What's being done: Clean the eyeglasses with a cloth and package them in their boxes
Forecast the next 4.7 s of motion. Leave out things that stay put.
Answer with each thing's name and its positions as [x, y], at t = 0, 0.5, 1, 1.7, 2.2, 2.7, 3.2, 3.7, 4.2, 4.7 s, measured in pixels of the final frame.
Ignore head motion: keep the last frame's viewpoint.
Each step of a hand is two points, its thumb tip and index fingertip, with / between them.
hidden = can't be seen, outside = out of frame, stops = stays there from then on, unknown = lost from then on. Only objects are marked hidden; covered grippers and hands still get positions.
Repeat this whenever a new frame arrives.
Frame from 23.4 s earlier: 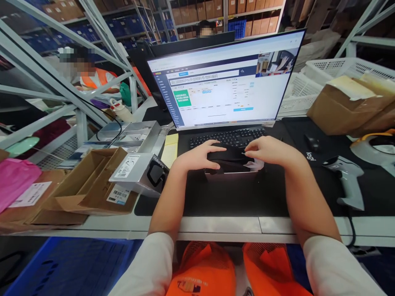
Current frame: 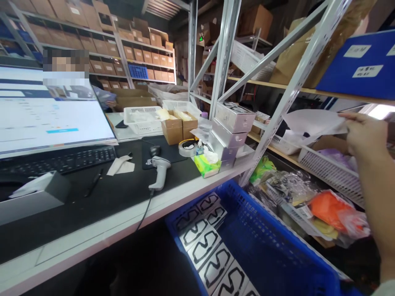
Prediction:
translucent white plastic bag with logo: [314, 123] outside outside outside outside outside outside outside outside outside
right hand: [347, 121]/[344, 118] outside outside outside outside outside outside outside outside outside

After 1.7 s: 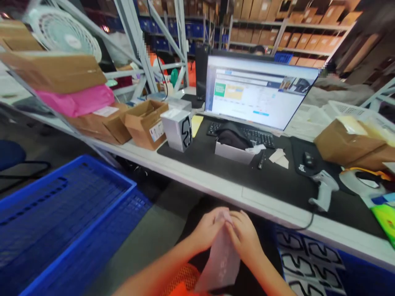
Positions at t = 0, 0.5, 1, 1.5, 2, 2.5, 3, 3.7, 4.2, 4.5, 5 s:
translucent white plastic bag with logo: [222, 255] [234, 187] [239, 137] [242, 139] [245, 132] [251, 130] [242, 145] [244, 131] [243, 144] [251, 132] [250, 130]
left hand: [226, 217]/[229, 211] [242, 166]/[243, 173] [249, 119]/[246, 122] [252, 127]/[249, 126] [242, 115]/[240, 113] [240, 114]/[240, 110] [251, 125]/[251, 129] [235, 104]/[233, 109] [253, 131]/[251, 130] [240, 115]/[235, 117] [239, 115]/[244, 112]
right hand: [228, 224]/[223, 219] [248, 174]/[249, 181] [261, 128]/[258, 133] [255, 131]/[254, 131] [272, 130]/[272, 128] [282, 124]/[279, 125] [261, 131]/[262, 124] [277, 127]/[275, 127] [253, 133]/[253, 136] [279, 121]/[277, 123] [279, 122]/[276, 122]

